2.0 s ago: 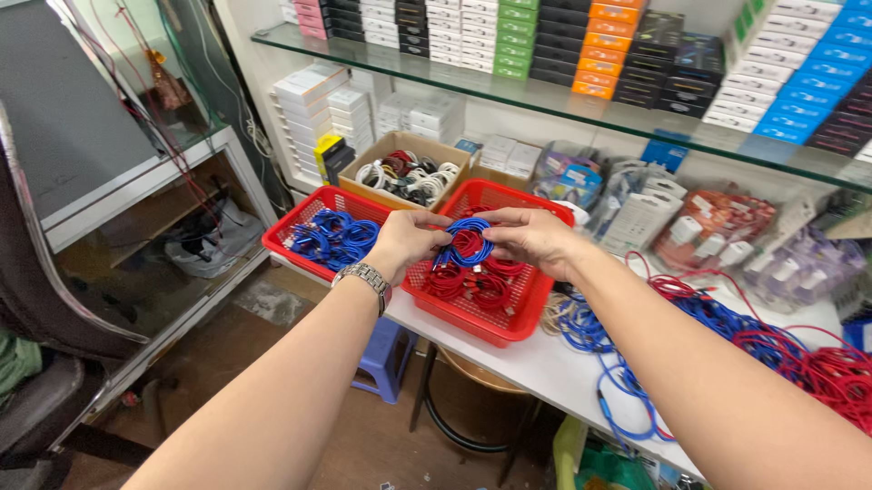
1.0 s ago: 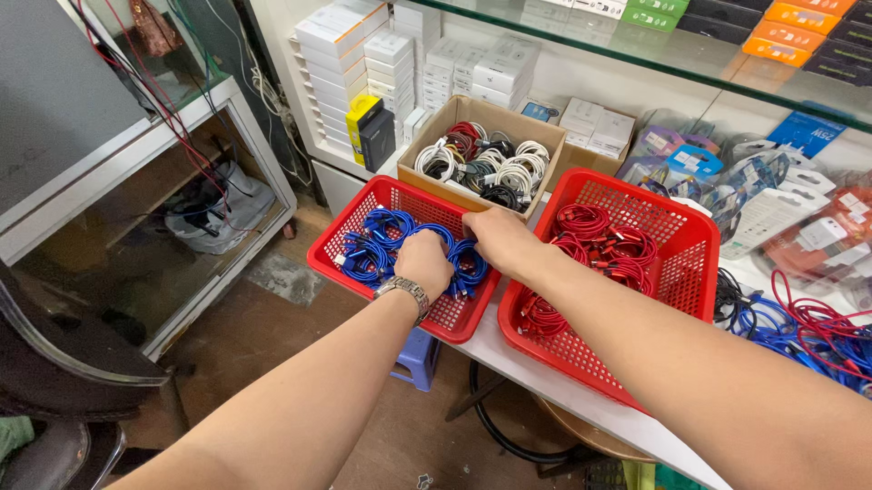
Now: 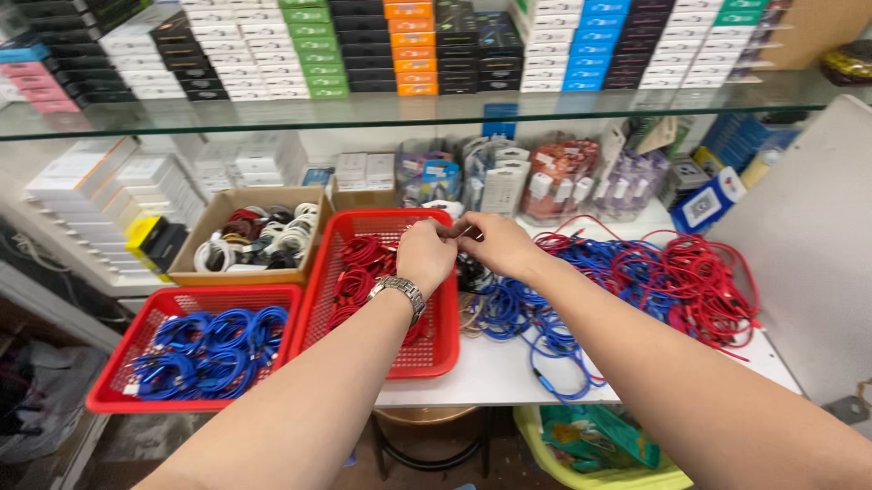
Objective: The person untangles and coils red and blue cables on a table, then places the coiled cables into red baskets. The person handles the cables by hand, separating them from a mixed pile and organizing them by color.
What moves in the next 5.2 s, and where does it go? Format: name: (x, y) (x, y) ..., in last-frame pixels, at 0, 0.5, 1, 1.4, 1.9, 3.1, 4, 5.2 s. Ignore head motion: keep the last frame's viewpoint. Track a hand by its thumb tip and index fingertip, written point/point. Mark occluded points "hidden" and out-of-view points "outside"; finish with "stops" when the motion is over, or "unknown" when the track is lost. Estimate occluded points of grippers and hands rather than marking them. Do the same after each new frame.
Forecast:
red charging cable: hidden hidden hidden hidden (666, 232) (637, 203) (585, 199) (584, 233)
left hand: (452, 238)/(449, 235) (614, 241)/(606, 235) (643, 270)/(647, 268) (643, 253)/(635, 253) (616, 247)/(615, 232) (605, 150)/(616, 152) (526, 173)/(531, 182) (506, 222)/(510, 222)
right hand: (461, 242)/(458, 234) (630, 262)/(626, 254) (686, 277)/(679, 263) (683, 292)/(672, 275) (700, 242)/(701, 238) (670, 271)/(667, 239) (621, 231)/(613, 235) (684, 237)/(691, 229)

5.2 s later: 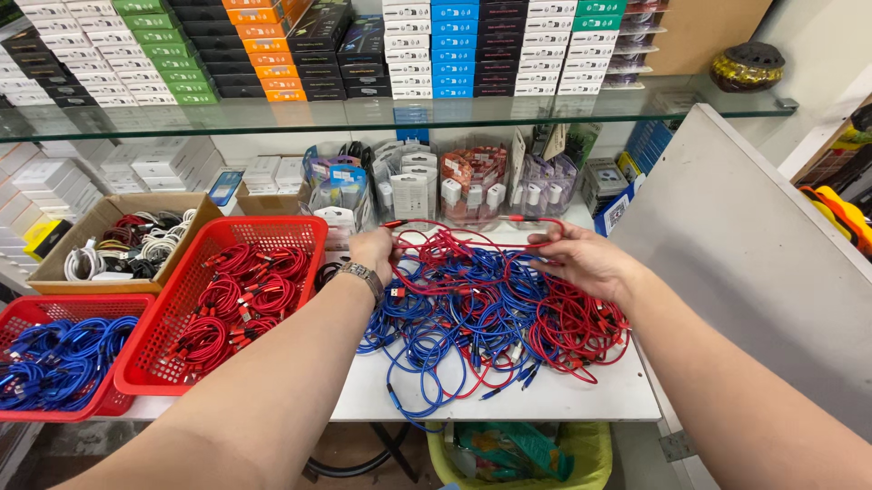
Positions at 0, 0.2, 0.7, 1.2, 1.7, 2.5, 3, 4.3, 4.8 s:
red charging cable: (456, 245) (462, 249) (459, 262) (407, 276) (419, 286) (430, 287) (436, 303) (480, 328) (490, 312)
left hand: (392, 232)/(394, 232) (387, 222)/(395, 219) (437, 218)/(454, 215) (373, 227)/(407, 225) (320, 274)/(344, 278) (413, 268)/(426, 281) (454, 322)/(458, 314) (466, 290)/(477, 301) (444, 314)/(454, 327)
right hand: (543, 251)/(549, 243) (589, 264)/(580, 257) (490, 259)/(480, 254) (435, 265)/(437, 261) (474, 285)/(483, 262) (462, 264)/(460, 275) (475, 268)/(469, 278) (508, 339)/(478, 337) (573, 301)/(559, 310)

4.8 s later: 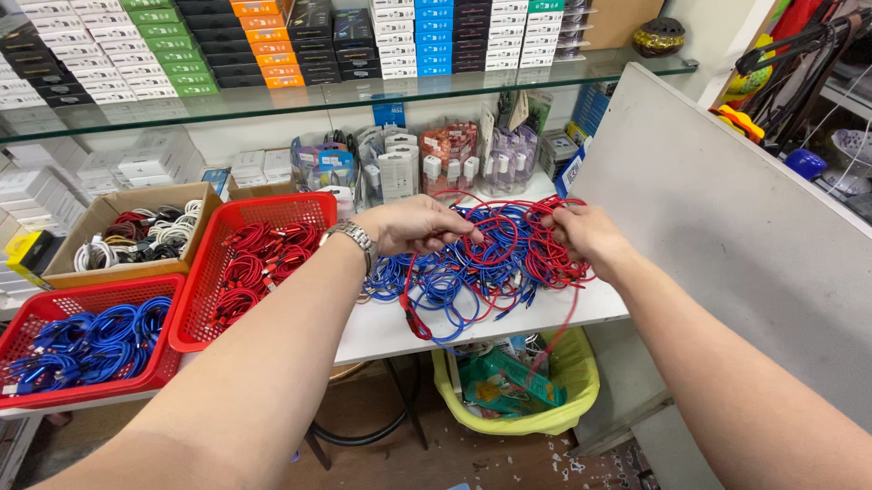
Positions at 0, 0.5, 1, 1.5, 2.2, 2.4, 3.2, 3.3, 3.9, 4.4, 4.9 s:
red charging cable: (497, 231) (496, 225) (521, 234) (477, 250) (431, 233) (407, 241) (448, 215) (429, 224) (473, 219) (446, 236) (469, 206)
left hand: (466, 229)/(474, 240) (482, 208)/(489, 219) (492, 219)/(498, 231) (477, 239)/(478, 256) (400, 162)/(413, 162) (409, 179)/(428, 181) (435, 159)/(452, 167) (437, 164)/(454, 174) (465, 171)/(480, 187) (454, 210)/(460, 242) (453, 161)/(479, 174)
right hand: (558, 218)/(548, 229) (529, 226)/(516, 238) (553, 251)/(533, 261) (506, 248)/(491, 258) (463, 284)/(457, 298) (417, 303)/(409, 326) (455, 266)/(435, 282) (447, 283)/(428, 303) (503, 230)/(507, 252) (513, 200)/(501, 215) (472, 270)/(452, 280)

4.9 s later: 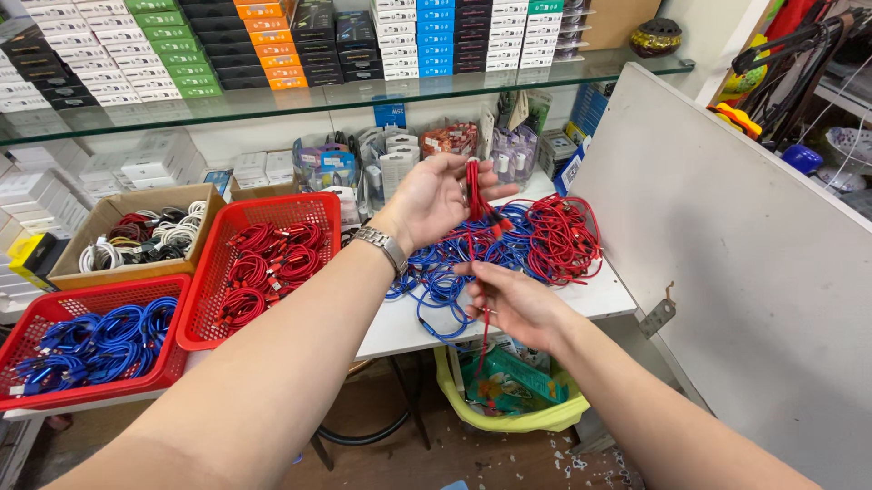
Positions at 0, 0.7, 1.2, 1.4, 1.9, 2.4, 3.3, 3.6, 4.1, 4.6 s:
red charging cable: (476, 201) (488, 224) (485, 245) (489, 258) (472, 222) (485, 248) (492, 239) (476, 240) (415, 248) (310, 269)
left hand: (459, 157)/(486, 170) (484, 185)/(505, 199) (480, 242)/(472, 256) (495, 223)/(497, 250) (483, 194)/(488, 206) (490, 211)/(496, 229) (482, 239)/(486, 246) (468, 246)/(470, 246) (400, 248)/(398, 242) (296, 277)/(291, 264)
right hand: (478, 265)/(459, 274) (526, 246)/(517, 250) (506, 249)/(494, 258) (541, 227)/(538, 236) (476, 265)/(466, 275) (511, 223)/(508, 232) (508, 228)/(514, 218) (505, 245)/(487, 222) (439, 237)/(427, 245) (319, 262)/(330, 252)

